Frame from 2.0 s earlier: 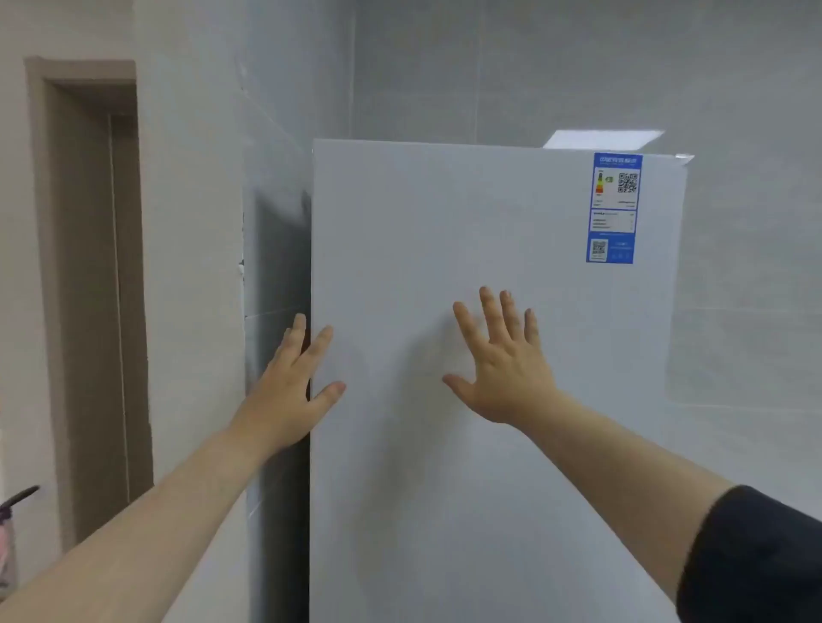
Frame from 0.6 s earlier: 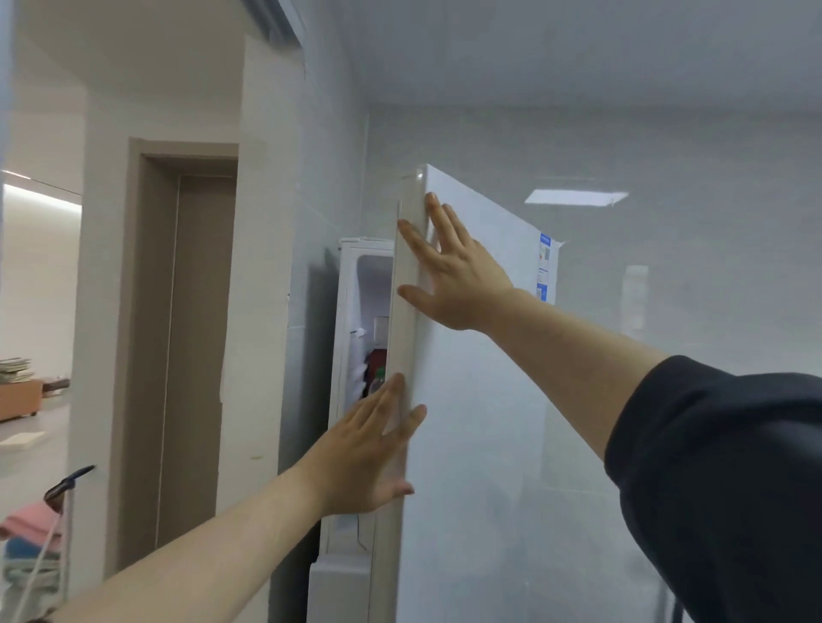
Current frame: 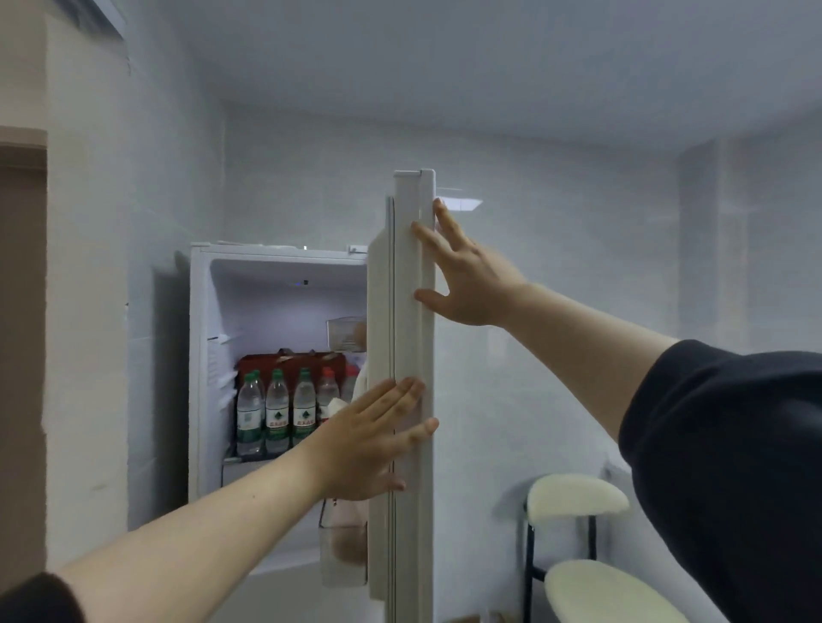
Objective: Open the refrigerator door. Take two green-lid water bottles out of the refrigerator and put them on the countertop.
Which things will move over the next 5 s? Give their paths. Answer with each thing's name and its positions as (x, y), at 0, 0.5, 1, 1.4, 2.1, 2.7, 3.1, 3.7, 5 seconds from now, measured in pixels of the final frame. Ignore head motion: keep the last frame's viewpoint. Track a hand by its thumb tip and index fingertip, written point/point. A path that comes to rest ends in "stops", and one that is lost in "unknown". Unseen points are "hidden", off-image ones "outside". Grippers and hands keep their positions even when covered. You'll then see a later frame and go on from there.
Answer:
white refrigerator door: (401, 417) (450, 410) (469, 402) (496, 400) stops
green-lid water bottle: (249, 417) (249, 417) (249, 417) (249, 417) (249, 417) (253, 404) (251, 408) (252, 363) outside
green-lid water bottle: (277, 414) (277, 414) (277, 414) (277, 414) (277, 414) (278, 406) (279, 407) (288, 368) outside
left hand: (397, 486)/(426, 414) (506, 467)/(533, 409) (291, 367)/(279, 324) (207, 360)/(189, 307) (243, 365)/(230, 336) (266, 398)/(263, 390) (263, 405)/(251, 393) (270, 361)/(262, 346) outside
right hand: (415, 293)/(416, 220) (521, 299)/(530, 237) (536, 296)/(559, 241) (433, 321)/(443, 283) (276, 370)/(288, 343) (273, 396)/(282, 383) (271, 398)/(282, 386) (285, 359)/(293, 343) outside

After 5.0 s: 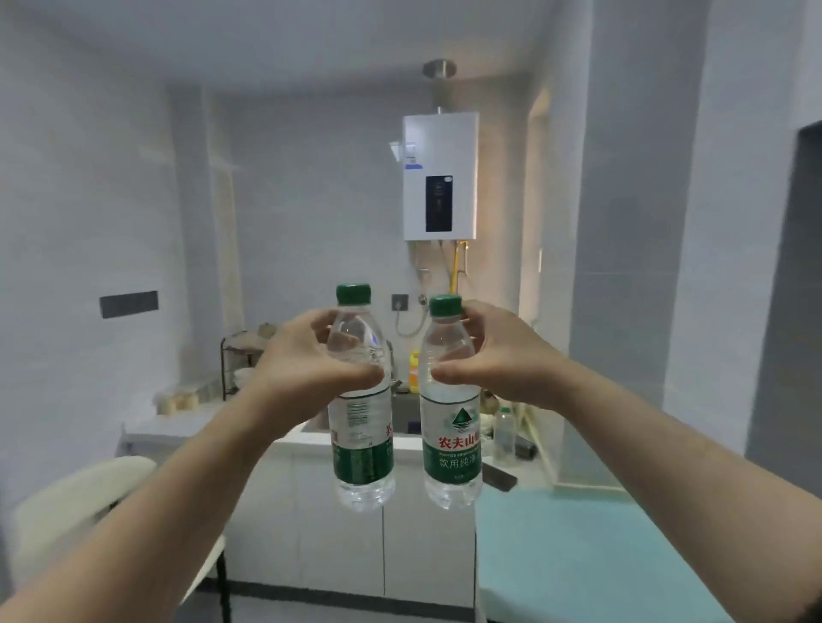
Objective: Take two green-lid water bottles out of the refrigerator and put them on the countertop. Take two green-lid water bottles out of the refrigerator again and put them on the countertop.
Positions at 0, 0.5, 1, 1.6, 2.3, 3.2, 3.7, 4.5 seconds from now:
green-lid water bottle: (360, 401) (486, 380) (509, 439) (510, 463) (510, 425) hidden hidden hidden
green-lid water bottle: (450, 403) (543, 394) (547, 448) (547, 470) stops
left hand: (382, 379)/(372, 326) (503, 375)/(495, 348) (518, 437)/(513, 417) (519, 466)/(512, 445) (483, 356)/(467, 326) outside unknown
right hand: (432, 372)/(429, 328) (532, 377)/(537, 346) (540, 437)/(545, 421) (541, 464)/(546, 446) (507, 359)/(518, 333) outside unknown

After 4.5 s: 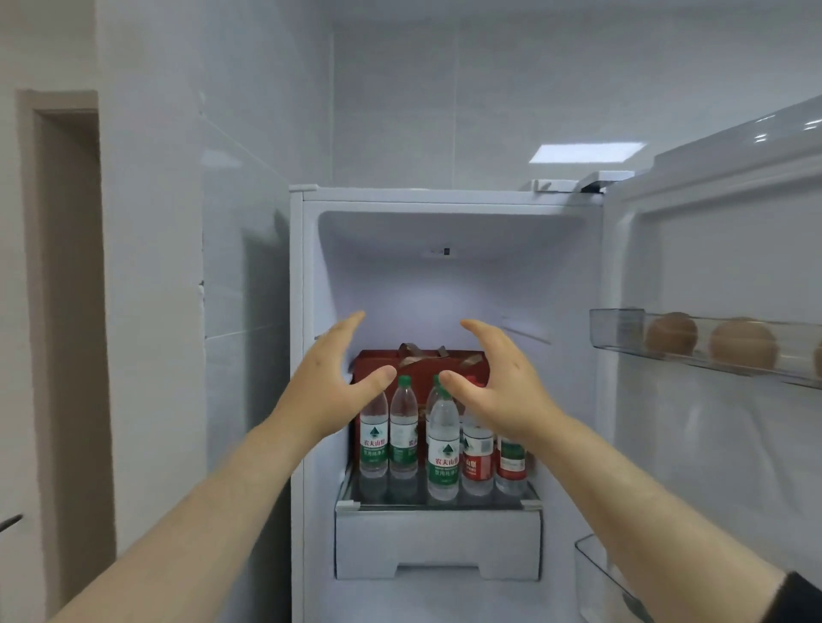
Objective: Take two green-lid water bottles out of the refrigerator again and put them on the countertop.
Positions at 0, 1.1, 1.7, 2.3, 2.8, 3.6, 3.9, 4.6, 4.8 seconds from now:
green-lid water bottle: (374, 430) (377, 422) (377, 399) (404, 408) (657, 486) hidden hidden hidden hidden
green-lid water bottle: (443, 443) (440, 439) (441, 416) (499, 435) outside hidden hidden hidden hidden
left hand: (391, 364)/(362, 306) (397, 408)/(374, 391) (393, 389)/(379, 362) (425, 403)/(417, 362) (723, 486)/(681, 369) unknown
right hand: (442, 367)/(462, 312) (421, 423)/(445, 392) (424, 399)/(440, 373) (470, 410)/(496, 363) outside unknown

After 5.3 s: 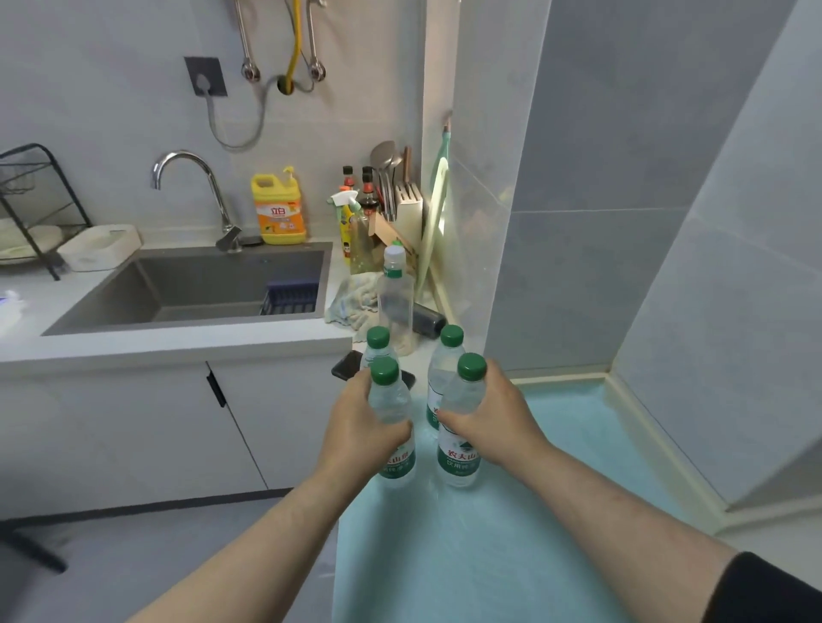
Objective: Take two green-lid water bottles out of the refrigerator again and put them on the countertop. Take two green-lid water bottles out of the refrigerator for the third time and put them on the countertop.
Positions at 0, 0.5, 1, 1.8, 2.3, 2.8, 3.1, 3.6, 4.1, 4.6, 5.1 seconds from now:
green-lid water bottle: (462, 421) (452, 419) (449, 432) stops
left hand: (407, 422)/(411, 371) (409, 426)/(404, 379) (357, 323)/(305, 233) unknown
right hand: (438, 412)/(460, 371) (427, 416)/(449, 377) (398, 314)/(432, 250) unknown

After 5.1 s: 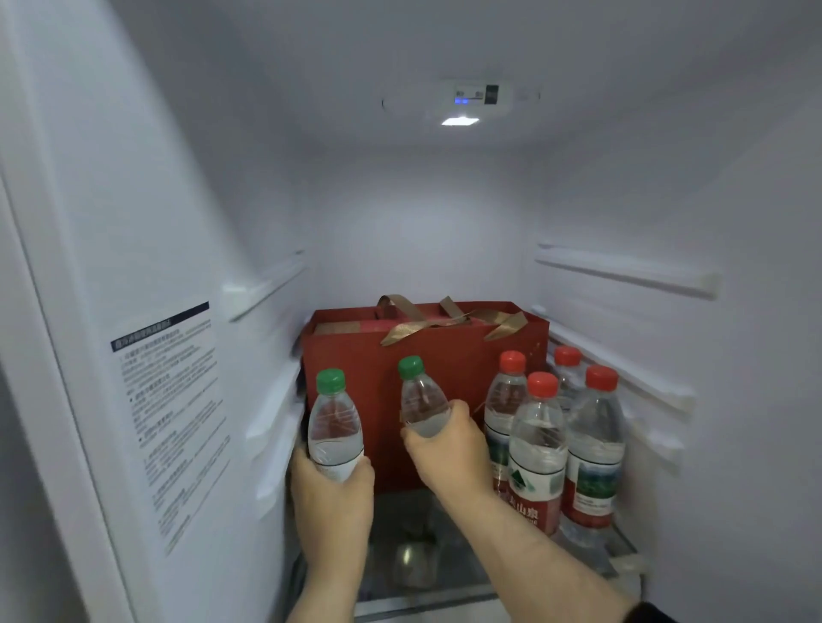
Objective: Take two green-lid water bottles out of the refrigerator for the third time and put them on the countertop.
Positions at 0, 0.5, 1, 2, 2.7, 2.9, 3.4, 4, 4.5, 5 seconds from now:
green-lid water bottle: (335, 450) (339, 428) (427, 350) hidden hidden hidden hidden hidden hidden hidden
green-lid water bottle: (426, 430) (438, 430) (651, 355) hidden hidden hidden hidden hidden hidden hidden
left hand: (364, 462)/(328, 437) (377, 443)/(344, 429) (481, 376)/(437, 338) unknown
right hand: (403, 431)/(436, 416) (411, 441)/(442, 420) (585, 365)/(650, 333) unknown

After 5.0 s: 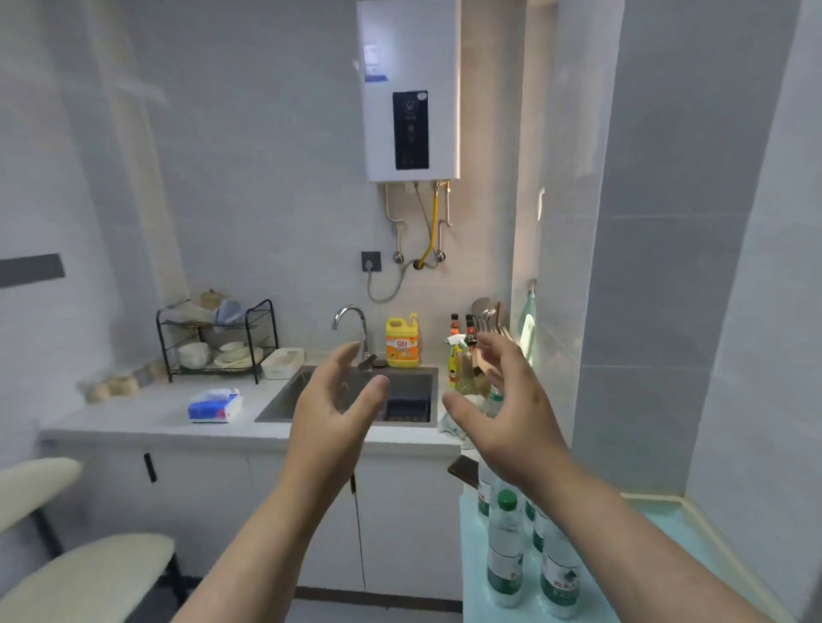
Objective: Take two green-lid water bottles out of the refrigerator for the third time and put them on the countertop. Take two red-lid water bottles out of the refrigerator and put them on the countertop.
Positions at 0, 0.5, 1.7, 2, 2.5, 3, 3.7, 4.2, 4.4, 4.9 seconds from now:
right hand: (444, 394)/(470, 333) outside unknown

